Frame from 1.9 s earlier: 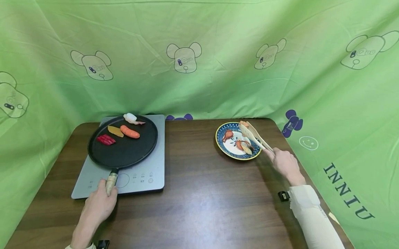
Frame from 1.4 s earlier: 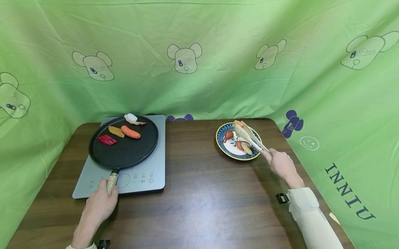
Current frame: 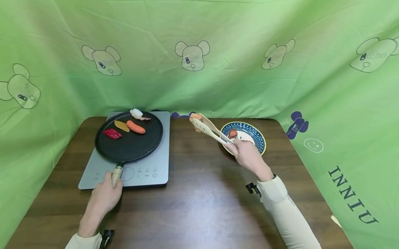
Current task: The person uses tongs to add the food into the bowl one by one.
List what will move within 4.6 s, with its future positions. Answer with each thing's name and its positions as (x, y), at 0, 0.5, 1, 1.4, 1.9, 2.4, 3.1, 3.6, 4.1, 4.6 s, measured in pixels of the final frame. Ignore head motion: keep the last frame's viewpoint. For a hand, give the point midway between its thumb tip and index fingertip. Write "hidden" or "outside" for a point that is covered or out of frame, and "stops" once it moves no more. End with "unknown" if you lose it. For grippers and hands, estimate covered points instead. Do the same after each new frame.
cream kitchen tongs: (217, 134) (199, 134) (184, 134) (171, 135) (163, 139) (157, 140) (150, 142) (144, 141) (142, 138) (140, 137)
pale orange fried chicken piece: (196, 118) (177, 117) (161, 118) (147, 121) (140, 128) (134, 131) (126, 135) (121, 134) (118, 132) (118, 131)
right hand: (235, 149) (217, 147) (203, 147) (191, 148) (183, 151) (178, 152) (169, 152) (163, 150) (161, 146) (157, 145)

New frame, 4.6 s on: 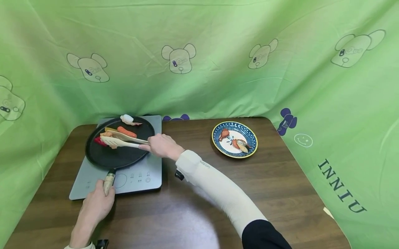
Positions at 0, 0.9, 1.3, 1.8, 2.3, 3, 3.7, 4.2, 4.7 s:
cream kitchen tongs: (130, 142) (128, 142) (127, 143) (126, 142) (140, 134) (178, 127) (209, 133) (230, 139) (245, 146)
right hand: (148, 149) (144, 150) (143, 151) (143, 150) (158, 144) (191, 136) (224, 142) (246, 150) (263, 158)

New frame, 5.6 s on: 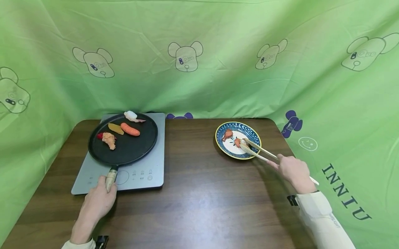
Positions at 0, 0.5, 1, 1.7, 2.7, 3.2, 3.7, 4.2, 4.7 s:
cream kitchen tongs: (264, 154) (262, 154) (261, 153) (261, 149) (252, 143) (246, 140) (236, 137) (221, 134) (206, 130)
beige and gray shellfish: (246, 146) (246, 145) (245, 143) (245, 138) (236, 130) (228, 126) (217, 122) (199, 118) (182, 113)
right hand: (280, 165) (278, 164) (278, 163) (277, 161) (268, 157) (261, 155) (251, 151) (236, 148) (222, 142)

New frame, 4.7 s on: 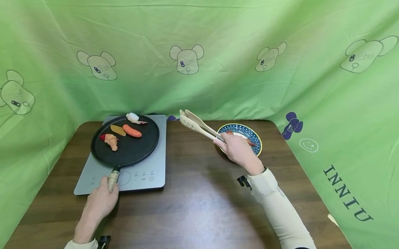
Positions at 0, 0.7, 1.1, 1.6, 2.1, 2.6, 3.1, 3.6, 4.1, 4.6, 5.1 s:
cream kitchen tongs: (207, 131) (183, 133) (174, 138) (167, 140) (161, 141) (156, 143) (150, 146) (148, 144) (145, 143) (142, 141) (141, 142)
beige and gray shellfish: (183, 114) (157, 120) (149, 127) (141, 130) (137, 133) (131, 136) (126, 139) (124, 138) (124, 136) (121, 135) (123, 141)
right hand: (223, 143) (201, 145) (193, 149) (185, 150) (179, 150) (175, 152) (170, 154) (167, 153) (163, 151) (158, 149) (157, 149)

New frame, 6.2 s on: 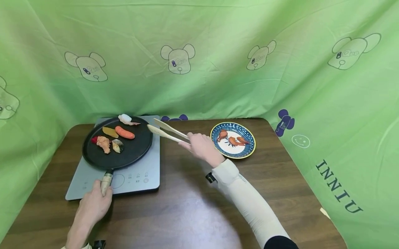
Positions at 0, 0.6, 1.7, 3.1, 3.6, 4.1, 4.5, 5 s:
cream kitchen tongs: (171, 133) (207, 135) (245, 145) (249, 147) (247, 145) (245, 144) (243, 142) (238, 139)
reddish-brown chicken drumstick: (233, 141) (233, 141) (233, 141) (234, 139) (232, 136) (229, 134) (226, 132) (221, 128)
right hand: (188, 143) (223, 147) (261, 154) (264, 157) (263, 156) (261, 155) (259, 154) (253, 152)

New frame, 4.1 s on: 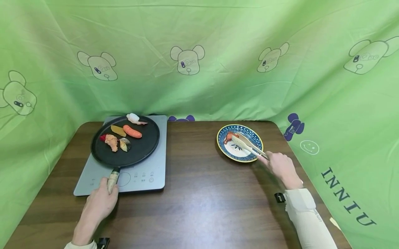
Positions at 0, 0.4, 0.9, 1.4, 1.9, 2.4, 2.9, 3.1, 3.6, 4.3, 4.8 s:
cream kitchen tongs: (252, 147) (250, 145) (245, 142) (238, 140) (230, 137) (218, 132) (202, 130) (195, 133) (178, 136) (160, 141) (156, 140)
reddish-brown chicken drumstick: (236, 137) (234, 135) (228, 131) (221, 127) (212, 125) (199, 120) (181, 119) (173, 122) (155, 127) (137, 133) (134, 132)
right hand: (268, 160) (267, 159) (261, 157) (254, 152) (247, 150) (232, 143) (220, 144) (214, 145) (198, 148) (181, 152) (175, 150)

